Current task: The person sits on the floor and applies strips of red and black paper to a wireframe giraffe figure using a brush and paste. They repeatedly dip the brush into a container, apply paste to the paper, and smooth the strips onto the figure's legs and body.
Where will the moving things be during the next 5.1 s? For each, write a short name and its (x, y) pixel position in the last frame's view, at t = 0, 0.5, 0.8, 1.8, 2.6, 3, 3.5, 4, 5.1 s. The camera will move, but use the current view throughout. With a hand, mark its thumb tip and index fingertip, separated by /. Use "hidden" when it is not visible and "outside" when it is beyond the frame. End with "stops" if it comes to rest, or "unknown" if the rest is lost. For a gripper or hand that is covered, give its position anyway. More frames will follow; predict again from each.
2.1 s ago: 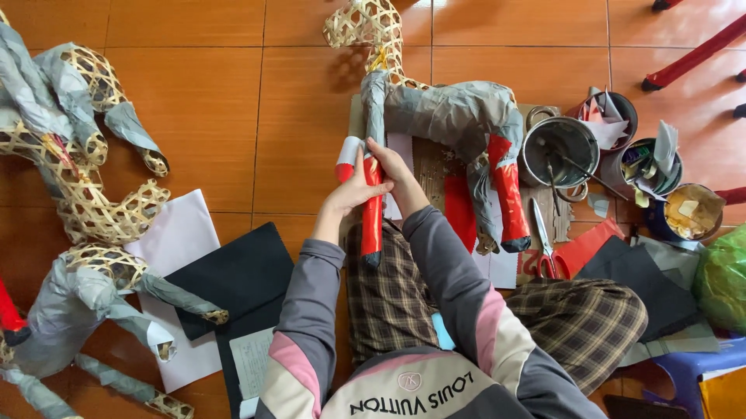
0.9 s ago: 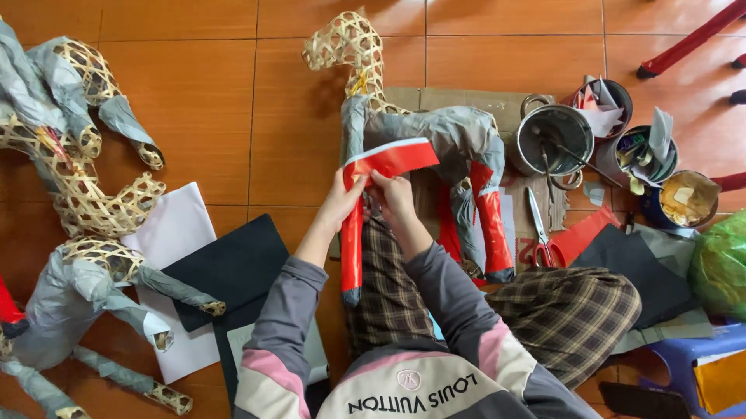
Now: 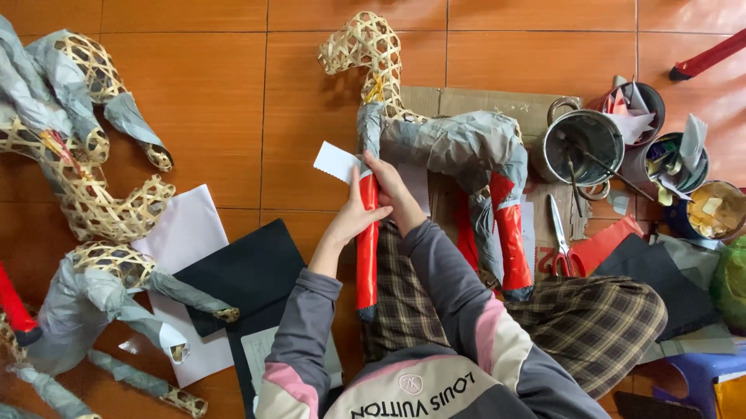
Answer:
paper-covered woven giraffe figure: (420, 142) (436, 138) (432, 144) (428, 153) stops
red paper strip with white back: (344, 165) (369, 161) (372, 166) (363, 170) (362, 171) (382, 175) (378, 173) (370, 169) (374, 180)
thin paste brush: (575, 184) (575, 184) (591, 174) (463, 189) (570, 183) (615, 181) stops
left hand: (391, 202)/(356, 164) (365, 169)/(361, 150) (371, 171)/(374, 156) (354, 169)/(355, 150) (366, 187)/(357, 147) (354, 157)/(363, 144) (371, 174)/(355, 158) (382, 192)/(366, 167) (334, 229)/(342, 220)
right hand: (366, 153)/(362, 161) (421, 159)/(423, 147) (572, 194)/(571, 186) (478, 208)/(471, 192) (510, 189)/(513, 171) (490, 198)/(491, 190) (383, 174)/(388, 180) (374, 176)/(376, 172) (388, 182)/(368, 198)

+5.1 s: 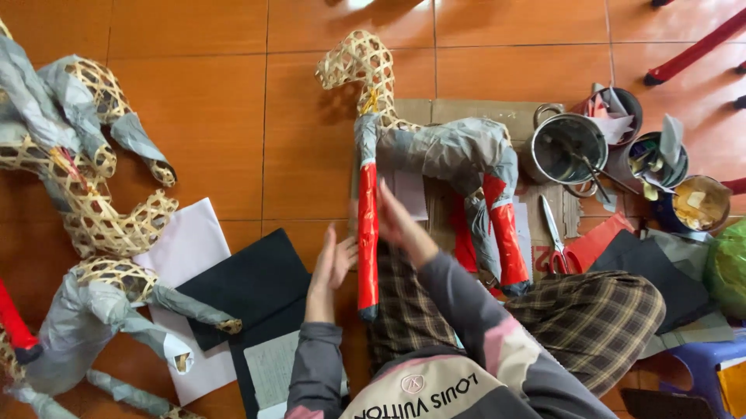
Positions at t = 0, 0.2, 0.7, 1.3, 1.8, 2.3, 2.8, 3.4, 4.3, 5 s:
paper-covered woven giraffe figure: (420, 149) (421, 146) (371, 21) (389, 92) stops
red paper strip with white back: (368, 178) (365, 173) (415, 74) (450, 142) (455, 147) (455, 147) (455, 147) (455, 147) hidden hidden
black paper sheet: (662, 279) (662, 279) (662, 279) (662, 279) (651, 275) outside (521, 247) (507, 241) (463, 240) (474, 212)
left hand: (332, 228)/(338, 221) (327, 237)/(327, 234) (302, 266)/(340, 210) (432, 174)/(425, 169) (421, 187)/(441, 191) (466, 265)/(469, 262) (454, 263)/(458, 244) (442, 247)/(430, 224) (410, 244)/(416, 239) (421, 242)/(438, 230)
right hand: (382, 180)/(364, 196) (360, 229)/(355, 223) (491, 224)/(445, 188) (634, 303)/(636, 313) (615, 312)/(611, 322) (693, 306)/(696, 298) (476, 285)/(476, 271) (506, 248)/(511, 240) (478, 245)/(482, 229) (468, 227)/(471, 224)

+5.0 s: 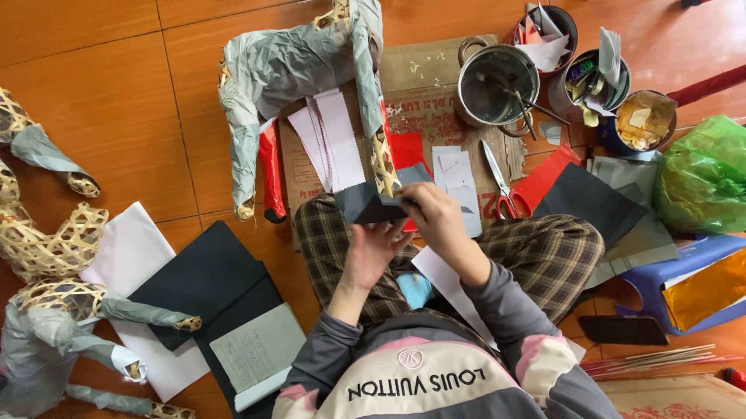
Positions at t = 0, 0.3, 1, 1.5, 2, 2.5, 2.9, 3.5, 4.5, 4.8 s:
black paper sheet: (379, 200) (386, 200) (393, 193) (403, 189) (414, 191) (409, 190) (402, 184) (394, 187) (393, 195) (400, 207)
left hand: (356, 225)/(374, 209) (393, 215)/(383, 200) (403, 167)/(387, 159) (400, 166)/(385, 160) (407, 168)/(391, 162) (403, 174)/(391, 166) (405, 170)/(394, 162) (398, 164)/(395, 170) (390, 174)/(395, 167) (386, 176)/(392, 173)
right hand: (401, 203)/(401, 201) (395, 180)/(398, 175) (399, 169)/(392, 151) (426, 220)/(433, 214) (492, 196)/(462, 174) (404, 189)/(417, 192) (398, 167)/(410, 176) (400, 171)/(407, 161) (479, 196)/(478, 192) (651, 312)/(662, 315)

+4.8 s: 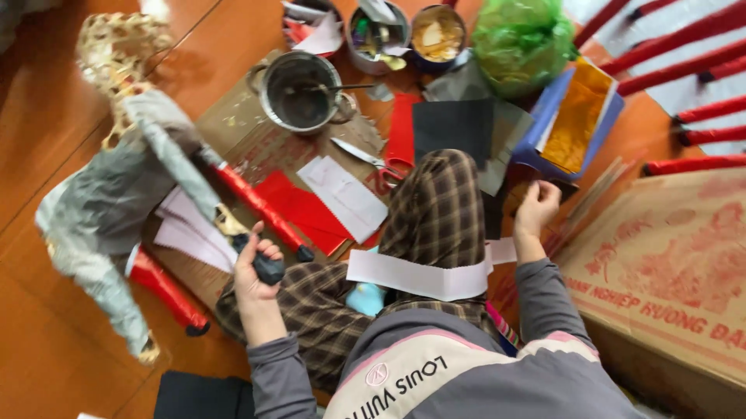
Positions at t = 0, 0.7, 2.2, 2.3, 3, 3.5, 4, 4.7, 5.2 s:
paper-covered woven giraffe figure: (111, 186) (145, 164) (102, 174) (101, 183) (103, 188) (103, 188) (110, 190) (119, 184) (121, 181)
black paper sheet: (261, 261) (281, 260) (245, 257) (243, 258) (227, 284) (227, 284) (246, 291) (263, 282) (255, 283)
smartphone: (557, 190) (545, 210) stops
long red paper strip with white back: (500, 251) (500, 251) (329, 143) (407, 150) (380, 190) (358, 203) (364, 182) (358, 193) (364, 212)
left hand: (252, 234)/(259, 227) (243, 236)/(249, 229) (256, 230)/(262, 230) (258, 228)/(259, 228) (189, 269)/(192, 257) (256, 257)/(251, 259) (258, 259)/(240, 248) (284, 241)/(258, 240) (254, 250)/(250, 238)
right hand: (531, 187)/(538, 184) (530, 203)/(571, 209) (296, 102)/(297, 100) (296, 100)/(294, 96) (249, 199)/(223, 209) (284, 250)/(271, 249) (299, 232)/(304, 228) (289, 242)/(284, 237) (255, 248)/(255, 240)

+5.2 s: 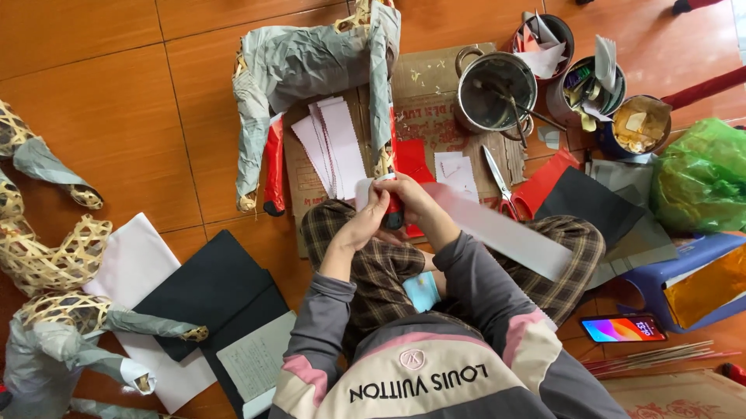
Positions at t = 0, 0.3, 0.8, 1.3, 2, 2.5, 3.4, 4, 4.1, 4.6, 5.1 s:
paper-covered woven giraffe figure: (321, 62) (298, 72) (306, 68) (307, 66) (284, 84) (286, 83) (284, 76) (286, 79) (287, 84) (282, 85) (280, 84)
black paper sheet: (394, 220) (404, 223) (390, 220) (391, 220) (392, 220) (388, 220) (386, 214) (380, 219) (381, 220) (382, 221) (375, 216)
long red paper strip with white back: (484, 221) (365, 198) (280, 172) (449, 148) (423, 148) (413, 184) (415, 122) (407, 144) (406, 148) (340, 161) (332, 66)
left hand: (388, 189)/(381, 176) (394, 195)/(376, 178) (311, 163)/(268, 148) (402, 171)/(389, 148) (390, 183)/(361, 170) (403, 195)/(364, 169) (370, 149)/(347, 130) (387, 167)/(358, 153) (389, 176)/(354, 149) (399, 188)/(343, 146) (359, 78)/(336, 34)
right hand: (374, 186)/(376, 180) (378, 191)/(380, 186) (369, 180)/(391, 151) (395, 172)/(400, 180) (466, 149)/(462, 151) (362, 173)/(367, 181) (387, 155)/(388, 163) (385, 154)/(380, 153) (363, 149)/(366, 139) (355, 139)/(352, 149) (353, 154)/(366, 122)

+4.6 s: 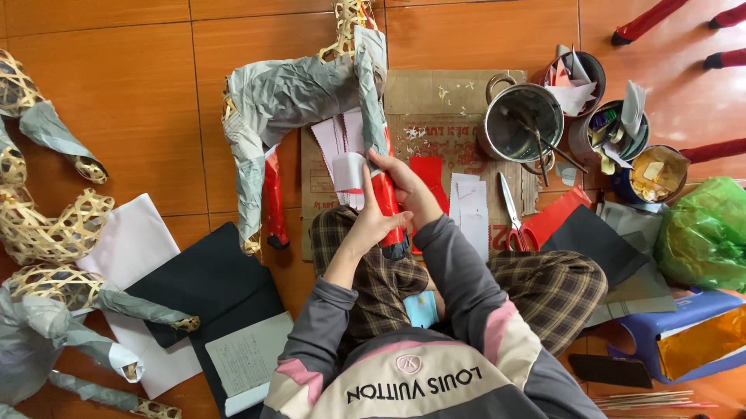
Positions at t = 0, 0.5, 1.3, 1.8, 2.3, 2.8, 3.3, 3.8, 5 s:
paper-covered woven giraffe figure: (307, 91) (304, 90) (308, 86) (313, 84) (308, 81) (311, 79) (306, 82) (305, 82) (292, 84)
thin paste brush: (541, 155) (541, 155) (541, 155) (541, 155) (541, 155) (541, 155) (541, 155) (541, 155) (472, 167)
long red paper strip with white back: (356, 175) (361, 82) (395, 143) (382, 169) (339, 104) (400, 107) (368, 131) (357, 115) (362, 125)
left hand: (413, 214)/(362, 163) (387, 98)/(370, 54) (393, 160)/(359, 139) (400, 181)/(374, 146) (339, 98)/(306, 54) (383, 119)/(354, 105) (388, 145)/(368, 126) (363, 114)/(315, 88) (354, 99)/(355, 84)
right hand: (373, 152)/(368, 161) (370, 171)/(388, 140) (389, 151)/(392, 165) (358, 141)/(368, 148) (363, 132)/(371, 122) (396, 123)/(393, 135) (378, 120)/(371, 121) (355, 117)/(360, 116) (469, 182)/(472, 170)

